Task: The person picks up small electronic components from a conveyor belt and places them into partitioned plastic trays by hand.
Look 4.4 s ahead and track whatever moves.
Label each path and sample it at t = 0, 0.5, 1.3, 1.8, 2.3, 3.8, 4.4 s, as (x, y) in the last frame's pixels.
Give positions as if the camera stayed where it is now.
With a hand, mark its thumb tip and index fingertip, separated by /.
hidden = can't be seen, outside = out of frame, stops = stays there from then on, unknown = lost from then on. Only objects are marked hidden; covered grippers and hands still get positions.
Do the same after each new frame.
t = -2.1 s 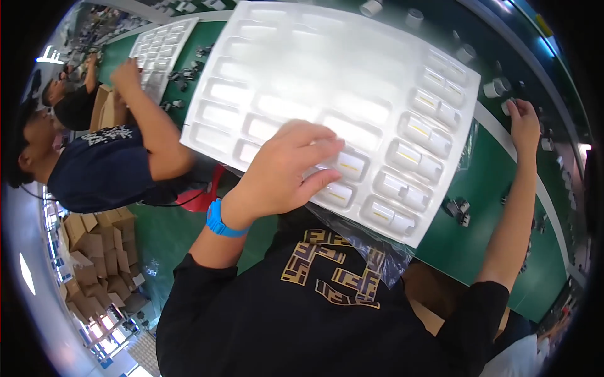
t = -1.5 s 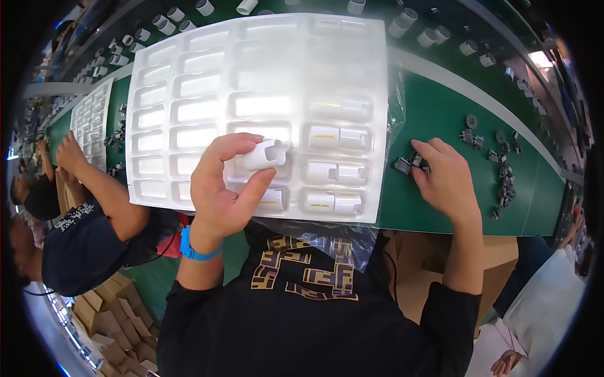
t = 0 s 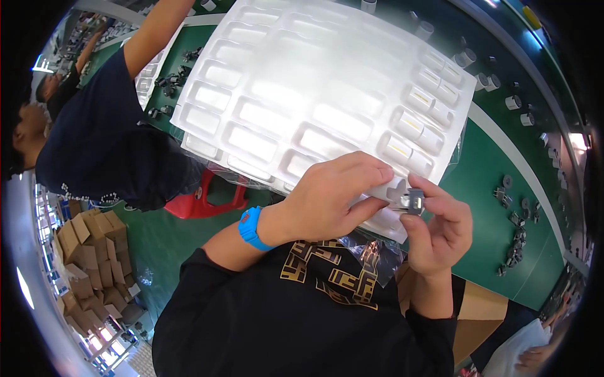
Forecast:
white plastic tube housing: (387, 191) (382, 201) (489, 105) hidden hidden hidden hidden
white plastic tube housing: (327, 183) (327, 183) (327, 183) (327, 183) hidden (378, 205) (489, 105)
gray round socket cap: (413, 202) (401, 206) (504, 104) hidden hidden hidden hidden
gray round socket cap: hidden hidden hidden hidden hidden (400, 206) (505, 109)
left hand: (377, 202)/(393, 173) (370, 212)/(393, 185) (392, 159)/(395, 119) (322, 175)/(320, 162) (330, 183)/(335, 153) (374, 223)/(396, 186) (418, 176)/(423, 127)
right hand: (399, 214)/(426, 197) (397, 218)/(413, 204) (499, 115)/(502, 105) (467, 33)/(474, 28) (449, 11)/(449, 2) (386, 234)/(402, 194) (496, 121)/(502, 106)

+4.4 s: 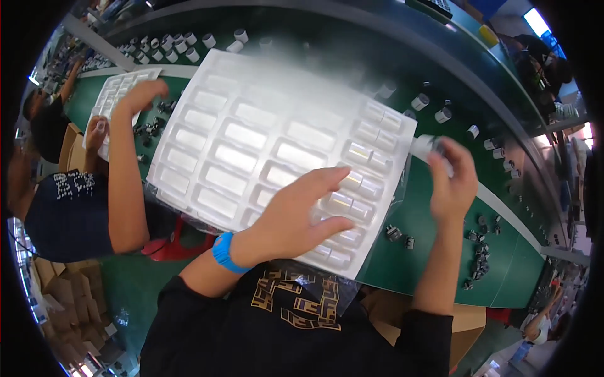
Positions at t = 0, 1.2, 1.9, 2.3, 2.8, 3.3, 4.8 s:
white plastic tube housing: hidden (313, 244) (325, 238) (334, 239) (441, 132) hidden hidden
white plastic tube housing: (339, 231) (339, 231) (339, 231) (339, 231) (339, 231) (339, 231) (357, 227)
gray round socket cap: hidden (431, 212) (347, 238) (350, 238) (449, 130) hidden hidden
left hand: (345, 223)/(348, 183) (313, 264)/(324, 232) (325, 248)/(332, 223) (334, 249)/(343, 223) (337, 217)/(342, 179) (297, 230)/(301, 209) (353, 246)/(363, 217)
right hand: (430, 160)/(436, 144) (427, 223)/(436, 188) (343, 253)/(352, 224) (351, 253)/(357, 229) (442, 141)/(450, 129) (430, 86)/(423, 75) (380, 238)/(387, 211)

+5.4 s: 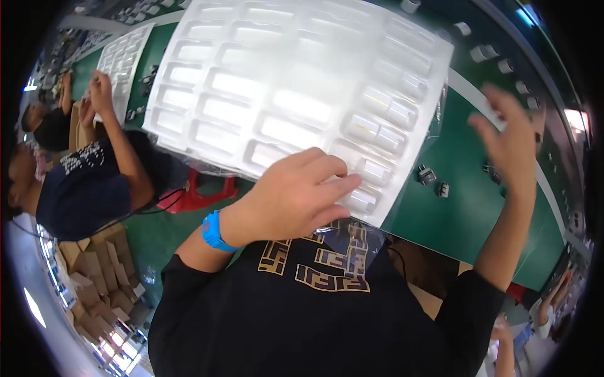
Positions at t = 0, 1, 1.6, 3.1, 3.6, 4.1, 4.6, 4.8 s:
white plastic tube housing: (362, 200) (363, 181) (360, 175) hidden hidden hidden hidden hidden
white plastic tube housing: (363, 128) hidden hidden hidden (352, 144) (359, 163) (363, 164) (362, 171)
gray round socket cap: (427, 175) (389, 190) (385, 184) hidden hidden hidden hidden hidden
gray round socket cap: (443, 189) (443, 189) (443, 189) (443, 189) (446, 182) (428, 183) (385, 170) (386, 177)
left hand: (341, 208)/(355, 179) (350, 196)/(367, 163) (349, 190)/(367, 153) (351, 140)/(363, 116) (350, 164)/(358, 125) (353, 187)/(366, 147) (364, 183)/(379, 148) (359, 183)/(376, 152)
right hand: (480, 119)/(493, 94) (387, 204)/(402, 174) (375, 200)/(391, 158) (490, 112)/(503, 93) (438, 192)/(450, 173) (417, 204)/(434, 167) (386, 188)/(405, 155) (376, 193)/(395, 160)

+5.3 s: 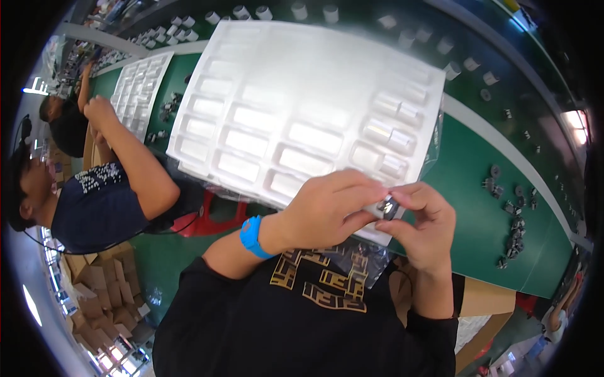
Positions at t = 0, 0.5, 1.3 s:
white plastic tube housing: (377, 206) (390, 166) hidden
gray round socket cap: (390, 207) (413, 160) hidden
left hand: (368, 215)/(382, 192) (395, 189)/(399, 149) (371, 206)/(381, 187)
right hand: (377, 231)/(393, 202) (406, 177)/(412, 154) (469, 97)/(474, 80)

